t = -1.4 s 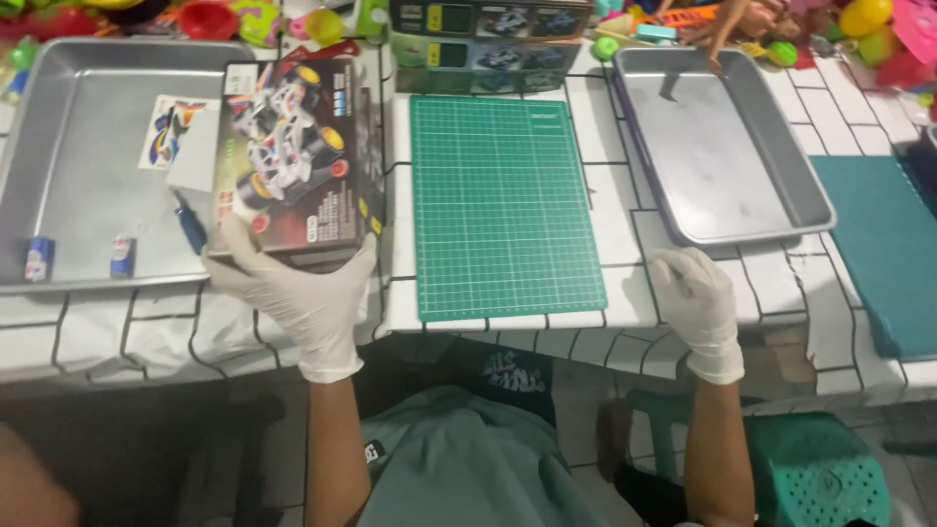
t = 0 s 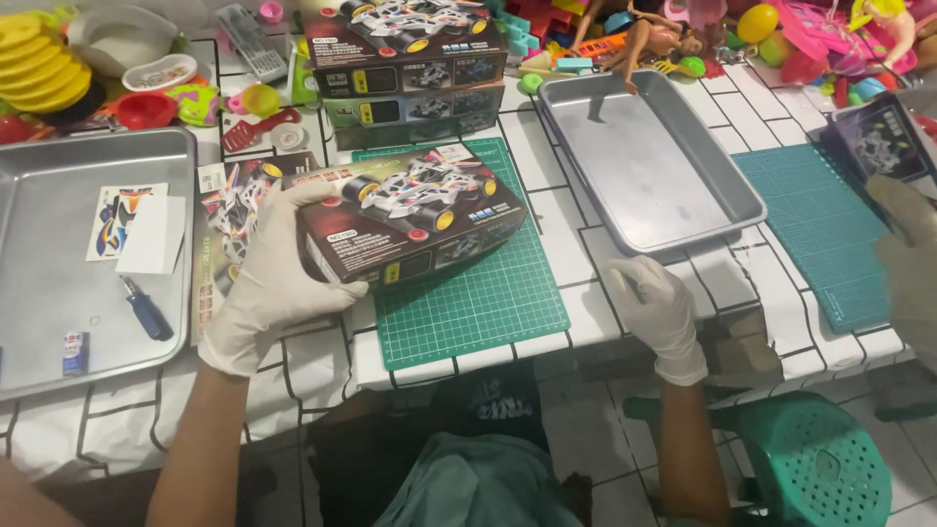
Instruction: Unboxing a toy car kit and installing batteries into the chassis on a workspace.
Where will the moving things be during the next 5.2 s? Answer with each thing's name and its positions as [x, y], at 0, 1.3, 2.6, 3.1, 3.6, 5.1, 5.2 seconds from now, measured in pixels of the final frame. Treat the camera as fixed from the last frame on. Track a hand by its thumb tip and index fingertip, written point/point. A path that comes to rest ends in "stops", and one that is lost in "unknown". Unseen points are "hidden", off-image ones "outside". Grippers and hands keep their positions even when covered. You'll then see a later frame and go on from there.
toy car kit box lid: [410, 209] [450, 181] hidden hidden [465, 353] [479, 312] [482, 310]
grey cardboard box base: hidden hidden [435, 179] [442, 190] [498, 160] [461, 271] [463, 271]
black toy car chassis: hidden hidden [429, 215] [429, 215] [487, 182] [452, 307] [454, 308]
red toy car body shell: hidden hidden [456, 168] [456, 168] [508, 131] [473, 247] [477, 246]
left hand: [367, 296]/[328, 192] [399, 197]/[328, 138] unknown
right hand: [611, 273]/[605, 270] [519, 188]/[521, 152] [524, 262]/[503, 266] [526, 181]/[527, 177] [596, 150]/[591, 162] [553, 243]/[557, 215] [550, 241]/[557, 210]

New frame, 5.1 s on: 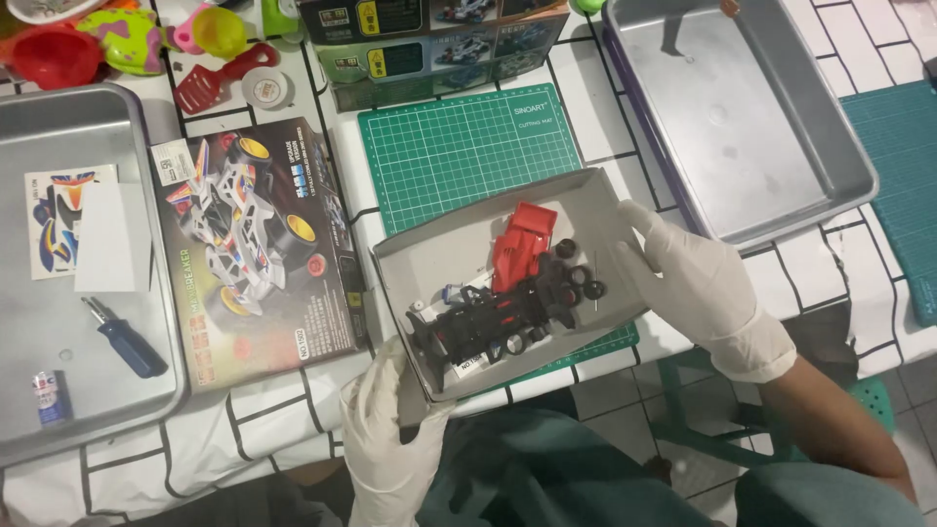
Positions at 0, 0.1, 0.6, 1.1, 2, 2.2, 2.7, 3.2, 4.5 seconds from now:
toy car kit box lid: [509, 290] [512, 288] [570, 245] [644, 195] [790, 95] [850, 72] hidden hidden hidden
grey cardboard box base: [509, 281] [512, 281] [573, 237] [850, 82] [791, 100] [852, 76] outside [696, 113] [244, 278]
colorful sticker sheet: hidden hidden hidden hidden [742, 91] [742, 91] [742, 91] hidden [731, 69]
black toy car chassis: [495, 316] [497, 316] [553, 281] [795, 86] [725, 163] stops
red toy car body shell: [521, 246] [525, 244] [601, 200] [893, 62] [765, 180] stops
left hand: [446, 398]/[395, 348] [446, 397]/[388, 352] [476, 403]/[426, 337] [475, 389]/[454, 342] [475, 387]/[458, 345] [475, 385]/[458, 345] [474, 386]/[457, 345] [459, 394]/[430, 346] [344, 419]/[263, 388]
right hand: [626, 246]/[629, 205] [622, 244]/[628, 197] [727, 219]/[699, 220] [931, 167]/[927, 166] [832, 154]/[908, 140] [858, 153]/outside [906, 168]/outside [827, 181]/[837, 154] [725, 124]/[768, 91]

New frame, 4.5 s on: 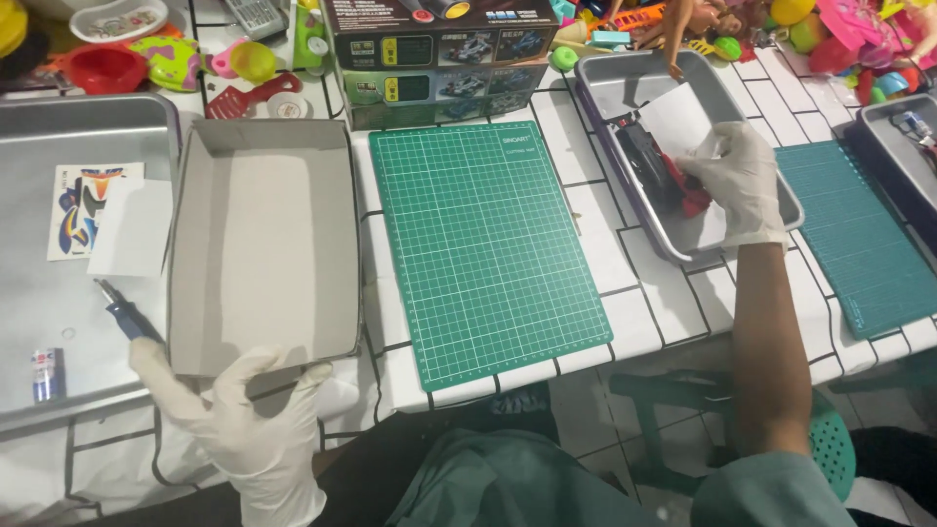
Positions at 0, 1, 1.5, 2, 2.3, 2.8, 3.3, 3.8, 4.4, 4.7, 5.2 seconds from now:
grey cardboard box base: [266, 246] [279, 249] [280, 237] [274, 226] stops
grey metal tray: [685, 151] [685, 151] [685, 151] [661, 201] [646, 209] stops
colorful sticker sheet: [676, 120] [314, 234] [273, 212] stops
black toy car chassis: [646, 164] [646, 164] [646, 164] [646, 164] [646, 164] [646, 164] [667, 171] [605, 244] [607, 236] [675, 196] [694, 210]
red toy car body shell: [685, 187] [685, 187] [685, 187] [685, 187] [685, 187] [714, 168] [742, 122] stops
left hand: [344, 382]/[268, 354] [331, 358]/[261, 336] [317, 356]/[243, 340] [319, 417]/[290, 373] [408, 420]/[411, 401] [491, 375]/[468, 332] stops
right hand: [674, 162]/[707, 138] [303, 315]/[291, 299] [593, 219]/[607, 177] [601, 291]/[611, 274] [612, 291]/[626, 254] [632, 247]/[655, 220] [683, 234]/[673, 196] [680, 221]/[681, 211] [606, 277]/[629, 214] [679, 245]/[688, 189] [653, 253]/[658, 211]

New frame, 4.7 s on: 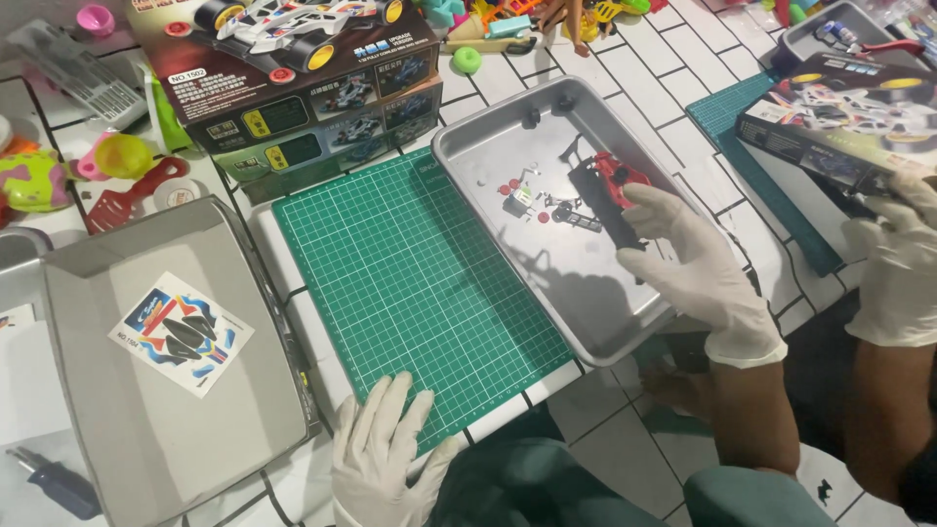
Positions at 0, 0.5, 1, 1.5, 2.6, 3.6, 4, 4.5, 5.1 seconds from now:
black toy car chassis: [605, 202] [626, 213] [603, 239] [598, 274] [563, 261] [425, 346] [418, 348] [418, 353] [420, 363]
red toy car body shell: [627, 179] [627, 179] [627, 179] [627, 179] [627, 183] [631, 206] stops
left hand: [461, 434]/[426, 396] [459, 437]/[426, 394] [459, 435]/[429, 396] [461, 437]/[427, 398] [459, 437]/[426, 398] [467, 463]/[361, 395] [463, 430]/[430, 388] [461, 405]/[402, 344] [451, 424]/[413, 352]
right hand: [618, 257]/[616, 191] [594, 272]/[591, 220] [591, 277]/[578, 228] [634, 286]/[601, 235] [665, 209]/[657, 168] [445, 403]/[464, 348] [536, 255]/[541, 228] [525, 182]/[522, 178] [539, 168]/[530, 149]

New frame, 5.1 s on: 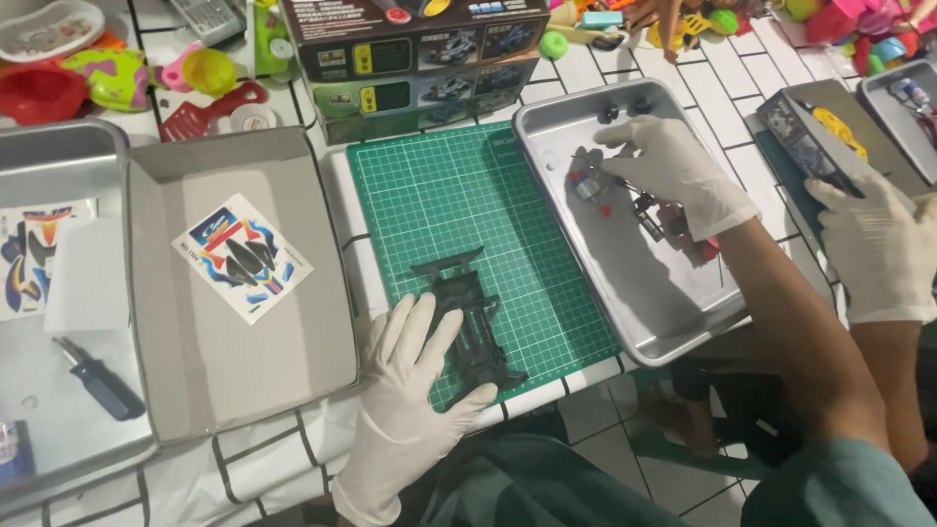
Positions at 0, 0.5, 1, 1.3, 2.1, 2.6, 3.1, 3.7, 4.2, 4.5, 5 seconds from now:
small metal battery contact: hidden [579, 146] [573, 133] [564, 136] [455, 304] [451, 302] hidden hidden hidden hidden hidden
left hand: [494, 389]/[463, 313] [485, 388]/[456, 316] [477, 377]/[454, 319] [493, 402]/[457, 315] [501, 406]/[425, 297] [501, 407]/[430, 297] [498, 404]/[432, 299] stops
right hand: [607, 160]/[600, 141] [593, 148]/[571, 142] [584, 137]/[575, 129] [570, 148]/[567, 130] [465, 309]/[460, 301] [465, 299]/[462, 306] [465, 299]/[455, 299] [487, 292]/[462, 293] [474, 293]/[457, 293] [466, 290]/[451, 283] [469, 283]/[448, 286]

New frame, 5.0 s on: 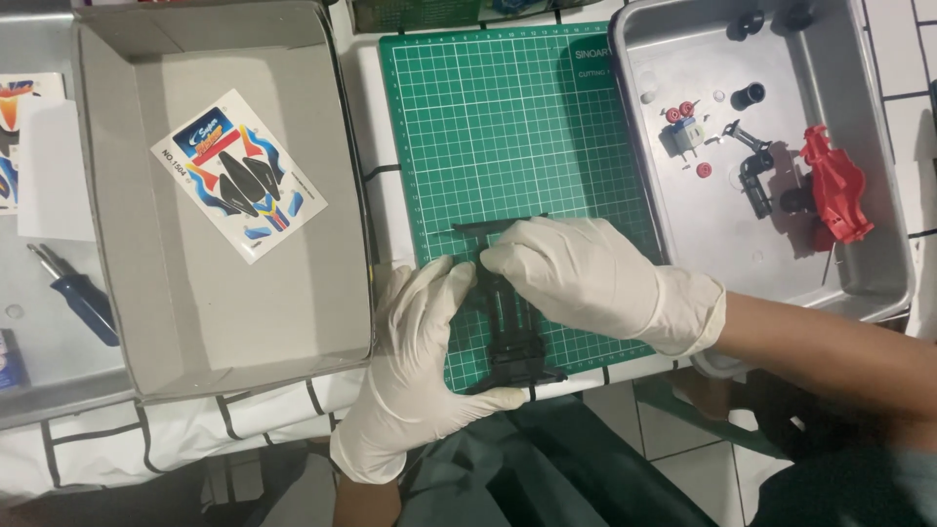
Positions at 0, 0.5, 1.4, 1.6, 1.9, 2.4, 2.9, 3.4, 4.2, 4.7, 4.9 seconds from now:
right hand: [516, 249]/[491, 254] [524, 262]/[507, 272] outside outside [715, 147]/[693, 144] [718, 146]/[704, 142] [558, 233]/[535, 221] [541, 251]/[496, 254] [522, 275]/[496, 230] [525, 277]/[491, 234] [518, 279]/[487, 245]

